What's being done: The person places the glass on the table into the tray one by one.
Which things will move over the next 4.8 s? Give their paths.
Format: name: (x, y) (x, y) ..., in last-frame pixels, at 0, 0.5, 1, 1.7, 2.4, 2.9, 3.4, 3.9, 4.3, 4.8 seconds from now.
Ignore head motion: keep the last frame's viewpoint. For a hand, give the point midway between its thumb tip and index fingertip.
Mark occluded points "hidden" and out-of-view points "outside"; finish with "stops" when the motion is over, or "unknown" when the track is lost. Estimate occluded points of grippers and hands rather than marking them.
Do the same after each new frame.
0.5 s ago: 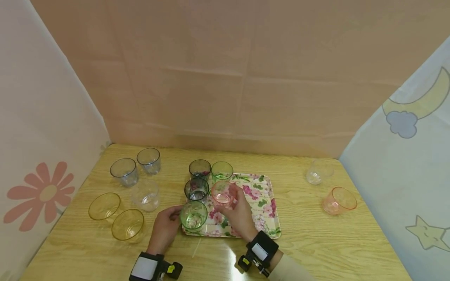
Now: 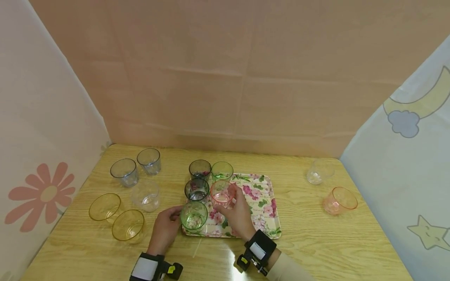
pink glass: (340, 201) (340, 201) (340, 201) (340, 201) (340, 201) (340, 201) (340, 201) (341, 201) (340, 201) (333, 194)
right hand: (226, 196) (225, 196) (226, 196) (284, 181) (364, 184) (356, 196) (353, 199) (347, 200) (348, 200) (341, 194)

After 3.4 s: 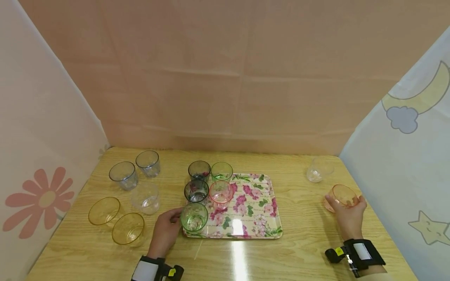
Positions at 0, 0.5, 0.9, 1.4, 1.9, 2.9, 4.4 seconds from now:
pink glass: (340, 198) (341, 199) (341, 198) (333, 192) (306, 191) (244, 215) (224, 220)
right hand: (353, 196) (347, 197) (348, 197) (341, 192) (311, 190) (245, 218) (224, 224)

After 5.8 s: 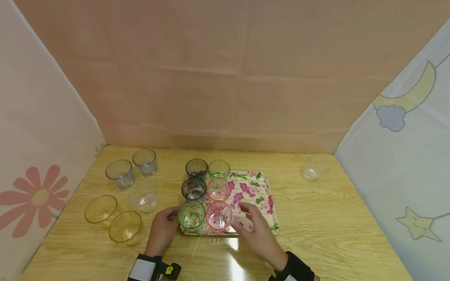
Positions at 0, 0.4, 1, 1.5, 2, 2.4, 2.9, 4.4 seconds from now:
left hand: (182, 214) (182, 214) (182, 213) (181, 213) (175, 227) (145, 223) (106, 235) (128, 232)
right hand: (238, 214) (270, 212) (280, 230) stops

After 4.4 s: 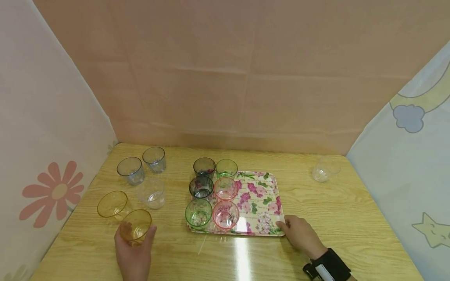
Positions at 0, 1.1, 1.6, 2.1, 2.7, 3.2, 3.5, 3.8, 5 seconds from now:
yellow glass: (136, 226) (190, 227) (227, 239) (230, 241) (233, 240) (243, 233) (252, 225) (259, 214) (251, 183)
left hand: (137, 228) (194, 232) (231, 243) (233, 243) (223, 238) (174, 213) (183, 222) (188, 227) (190, 228)
right hand: (287, 232) (284, 198) (254, 226) (243, 241) (239, 242) (248, 236) (256, 229) (261, 217) (256, 186)

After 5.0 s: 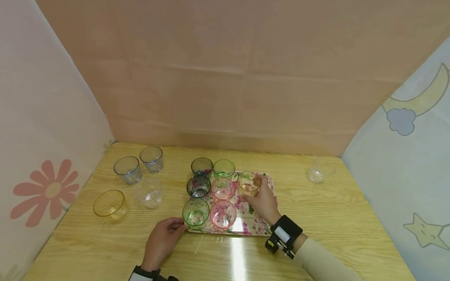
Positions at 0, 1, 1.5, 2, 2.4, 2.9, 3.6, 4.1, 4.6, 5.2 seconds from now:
yellow glass: (248, 183) (244, 173) stops
left hand: (187, 227) (187, 227) (187, 227) (187, 227) (187, 227) (187, 227) (186, 226) (146, 203) (68, 198) (104, 201)
right hand: (253, 186) (249, 176) (250, 175) (263, 181) (273, 202) (282, 226) (283, 236) stops

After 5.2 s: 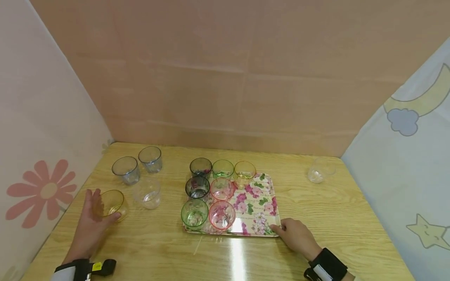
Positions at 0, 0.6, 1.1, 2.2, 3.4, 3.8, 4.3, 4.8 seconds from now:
yellow glass: (111, 205) (111, 207) (110, 210) (162, 224) (227, 244) (226, 244) (228, 244) (249, 237)
left hand: (102, 201) (110, 202) (110, 204) (166, 229) (225, 247) (223, 247) (188, 223) (180, 223)
right hand: (282, 236) (282, 235) (281, 235) (272, 215) (239, 239) (234, 247) (234, 248) (253, 241)

